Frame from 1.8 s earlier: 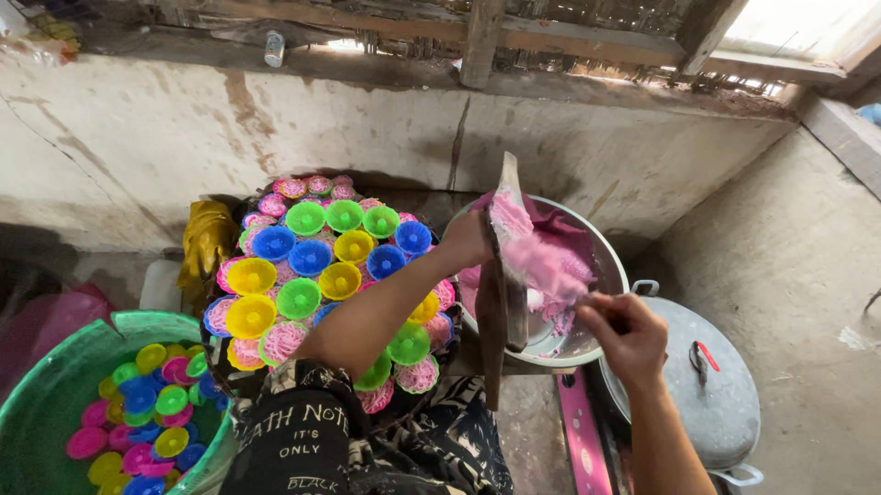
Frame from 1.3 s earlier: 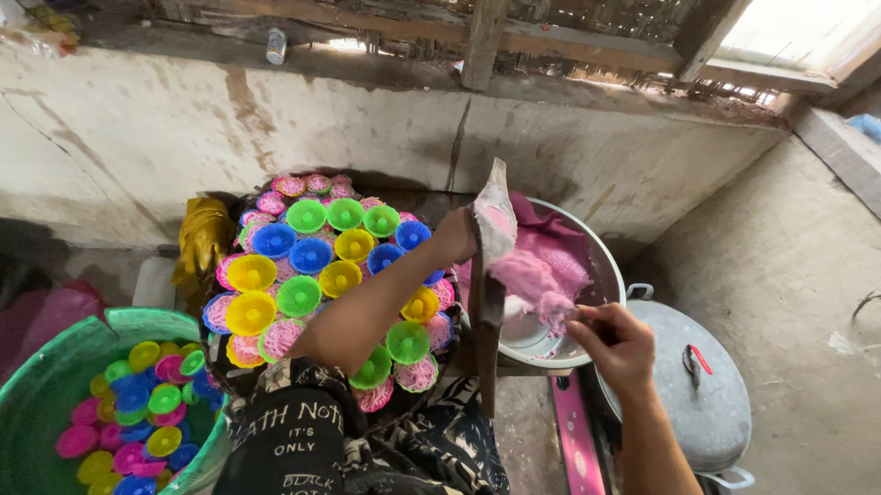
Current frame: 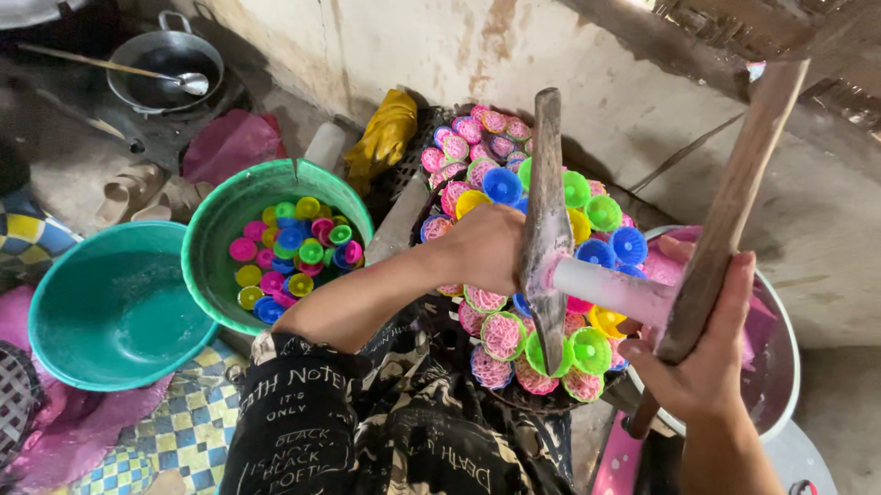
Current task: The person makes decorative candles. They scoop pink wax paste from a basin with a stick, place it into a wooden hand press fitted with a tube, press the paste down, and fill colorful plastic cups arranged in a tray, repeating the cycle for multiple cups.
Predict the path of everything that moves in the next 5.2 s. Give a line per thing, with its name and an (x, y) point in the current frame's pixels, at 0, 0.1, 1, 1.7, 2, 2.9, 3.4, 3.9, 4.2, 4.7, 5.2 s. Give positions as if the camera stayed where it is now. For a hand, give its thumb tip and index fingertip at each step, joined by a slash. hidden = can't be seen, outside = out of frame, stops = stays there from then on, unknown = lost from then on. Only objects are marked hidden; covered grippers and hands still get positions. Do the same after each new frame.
wooden press handle with metal cylinder: (546, 254) (552, 257) (512, 251) (531, 231) (531, 236) (492, 226) (522, 230) (576, 232) (559, 242) (549, 237) (536, 232)
wooden press handle with white plunger: (716, 247) (699, 241) (577, 202) (582, 192) (568, 204) (524, 210) (557, 208) (616, 214) (588, 227) (575, 223) (557, 219)
left hand: (524, 278)/(523, 257) (525, 282)/(522, 263) (446, 95)/outside (413, 50)/(487, 23) (404, 74)/(468, 43) (368, 65)/(428, 48) (395, 52)/(456, 45) (473, 40)/(551, 30) (466, 81)/(524, 77) (459, 83)/(506, 87) (439, 79)/(488, 90)
right hand: (622, 337)/(760, 255) (610, 352)/(725, 281) (652, 275)/(563, 291) (655, 232)/(583, 273) (647, 243)/(610, 274) (586, 247)/(572, 251) (625, 267)/(599, 287) (684, 271)/(645, 294) (660, 281)/(638, 306) (640, 274)/(633, 305) (614, 273)/(612, 288)

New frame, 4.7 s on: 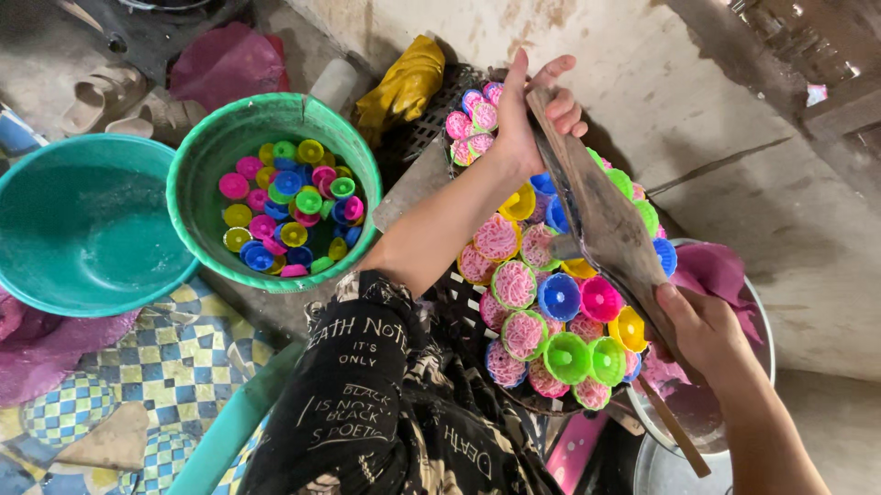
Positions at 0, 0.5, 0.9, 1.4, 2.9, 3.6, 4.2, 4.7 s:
wooden press handle with metal cylinder: (581, 237) (569, 229) (583, 248) (673, 256) (518, 214) (512, 153) (562, 184) (534, 161)
wooden press handle with white plunger: (611, 227) (595, 220) (612, 237) (719, 238) (722, 304) (565, 211) (594, 260) (580, 268)
wooden scooping stick: (666, 417) (666, 417) (666, 417) hidden hidden (630, 416) (625, 401) (680, 398)
left hand: (520, 49)/(572, 64) (500, 39)/(552, 63) (529, 62)/(591, 89) (675, 240)/(685, 204) (579, 223)/(593, 194) (502, 142)/(529, 120) (554, 188)/(578, 162) (527, 197)/(546, 172)
right hand: (664, 290)/(648, 318) (641, 286)/(631, 298) (660, 311)/(638, 327) (722, 330)/(655, 321) (758, 393)/(829, 360) (618, 392)/(617, 391) (610, 386)/(606, 383) (672, 377)/(673, 372)

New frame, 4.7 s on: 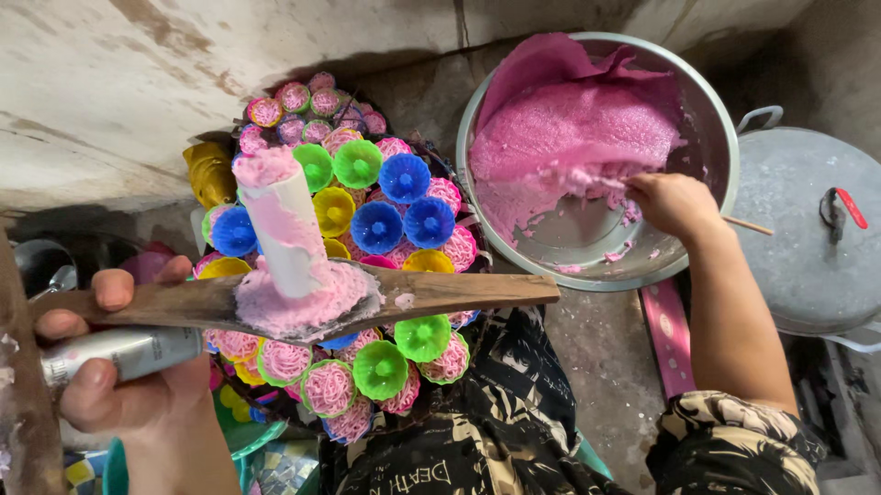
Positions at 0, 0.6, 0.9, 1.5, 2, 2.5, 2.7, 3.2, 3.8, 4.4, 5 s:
wooden press handle with metal cylinder: (30, 366) (36, 358) (37, 354) (25, 425) (446, 210) (594, 219) (605, 198) (585, 175) (539, 158) (579, 200) (544, 151)
wooden press handle with white plunger: (306, 297) (323, 293) (326, 292) (337, 336) (511, 298) (553, 262) (567, 249) (559, 250) (531, 244) (544, 255) (548, 252)
wooden scooping stick: (658, 197) (613, 186) (588, 202) (597, 218) (760, 196) outside (854, 148) outside outside (809, 188) outside
left hand: (103, 367)/(80, 339) (128, 358)/(100, 329) (129, 359)/(104, 333) (134, 404)/(106, 379) (459, 225)/(461, 204) (580, 212)/(591, 182) (597, 183)/(596, 158) (561, 168)/(552, 154) (541, 156)/(535, 148) (569, 190)/(563, 166) (551, 135)/(564, 113)
right hand: (626, 191)/(628, 182) (588, 191)/(573, 175) (563, 205)/(567, 207) (572, 221)/(565, 222) (775, 211)/(758, 197) (850, 200)/(857, 154) (738, 189)/(747, 190) (827, 184)/outside (844, 189)/outside (670, 223)/(701, 193) outside

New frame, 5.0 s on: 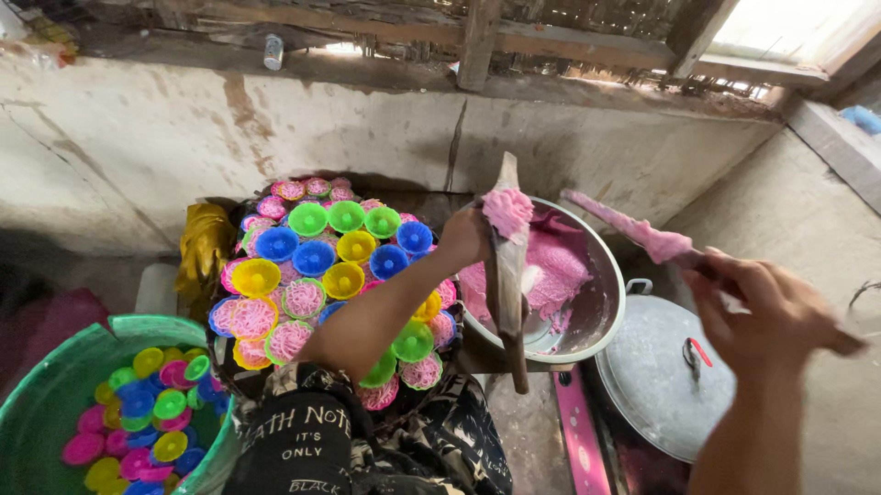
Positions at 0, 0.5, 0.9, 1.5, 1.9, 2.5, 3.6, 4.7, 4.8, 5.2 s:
wooden press handle with metal cylinder: (509, 241) (532, 255) (506, 236) (451, 200) (327, 139) (273, 291) (123, 366) (132, 369) (132, 369) (294, 293)
wooden press handle with white plunger: (504, 313) (514, 302) (507, 310) (482, 283) (442, 264) (416, 237) (191, 336) (155, 369) (207, 340) (341, 209)
wooden scooping stick: (709, 267) (616, 282) (592, 300) (615, 312) (500, 336) hidden hidden hidden hidden hidden
left hand: (515, 231)/(524, 220) (526, 245)/(529, 235) (512, 237)/(514, 223) (472, 213)/(471, 202) (381, 186)/(383, 152) (289, 314)/(281, 259) (218, 353)/(204, 319) (162, 391)/(159, 343) (207, 369)/(190, 326) (145, 233)/(190, 105)
right hand: (676, 257)/(697, 244) (607, 278)/(622, 273) (580, 304)/(592, 293) (609, 327)/(619, 319) (556, 276)/(497, 262) (426, 299)/(426, 220) (357, 273)/(366, 263) (347, 276)/(355, 268) (356, 280)/(355, 268) (471, 309)/(419, 345)

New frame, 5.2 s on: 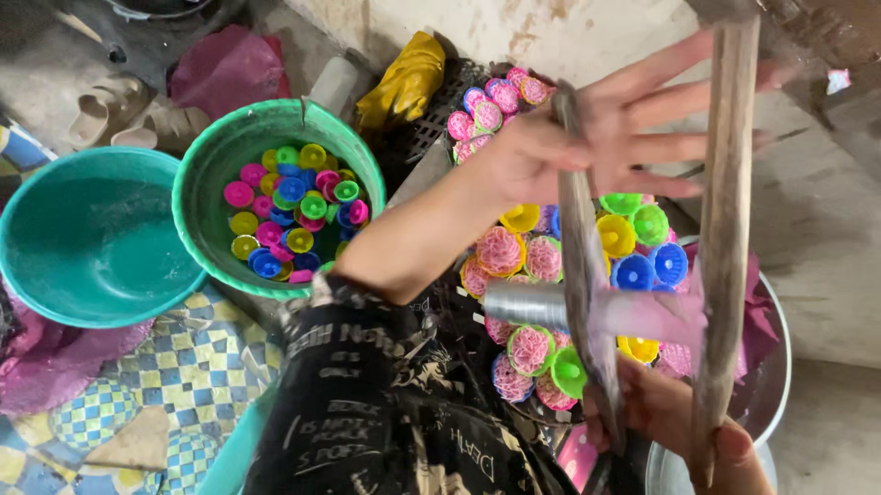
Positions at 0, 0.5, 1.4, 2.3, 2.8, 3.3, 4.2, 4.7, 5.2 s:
wooden press handle with metal cylinder: (584, 289) (621, 264) (608, 272) (628, 320) (636, 317) (611, 299) (667, 316) (658, 320) (672, 329)
wooden press handle with white plunger: (724, 261) (702, 254) (667, 271) (694, 328) (685, 323) (656, 306) (717, 324) (704, 333) (720, 343)
left hand: (576, 194)/(717, 54) (592, 34)/(670, 53) (561, 63)/(600, 95) (611, 113)/(670, 133) (615, 107)/(658, 140) (598, 96)/(641, 131) (664, 159)/(625, 192) (557, 222)/(532, 197) (545, 236)/(532, 229)
right hand: (744, 435)/(599, 368) (748, 372)/(661, 334) (709, 376)/(656, 336) (740, 428)/(666, 387) (714, 411)/(671, 417) (676, 394)/(651, 406) (732, 444)/(675, 405) (715, 436)/(659, 412) (727, 453)/(670, 422)

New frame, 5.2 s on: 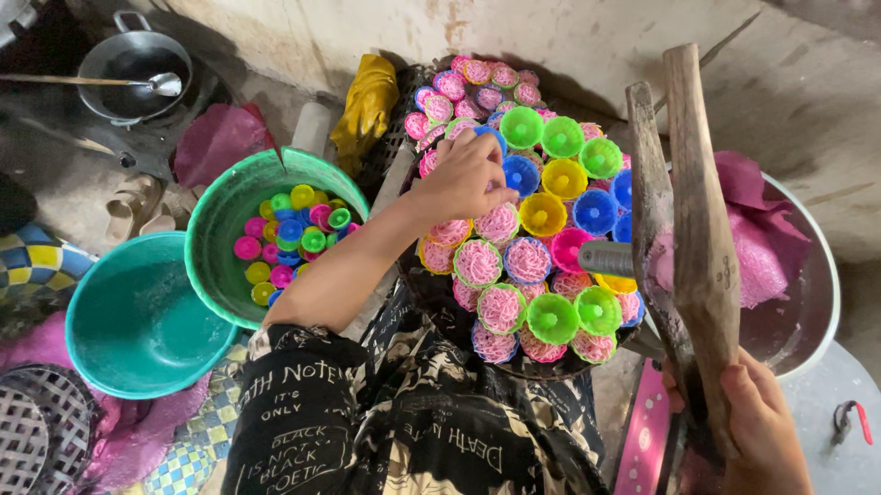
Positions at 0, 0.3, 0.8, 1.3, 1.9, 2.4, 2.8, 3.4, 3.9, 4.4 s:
wooden press handle with metal cylinder: (655, 254) (637, 256) (636, 260) (628, 263) (632, 258) (596, 242) (577, 253) (577, 261) (695, 215) (654, 316)
wooden press handle with white plunger: (706, 254) (688, 260) (687, 264) (684, 263) (684, 260) (637, 220) (611, 242) (608, 255) (758, 192) (787, 339)
left hand: (507, 201)/(493, 198) (495, 202)/(492, 201) (490, 196)/(488, 196) (517, 189)/(515, 193) (505, 203)/(498, 201) (480, 16)/(583, 21) (480, 61)/(560, 47) (492, 69)/(566, 67) (661, 192)/(660, 176) (621, 313)/(624, 301)
right hand: (739, 364)/(682, 350) (715, 358)/(676, 343) (722, 370)/(672, 349) (717, 374)/(670, 346) (726, 368)/(670, 350) (716, 312)/(640, 338) (682, 302)/(657, 340) (677, 323)/(646, 333) (744, 262)/(704, 261) (739, 354)/(791, 315)

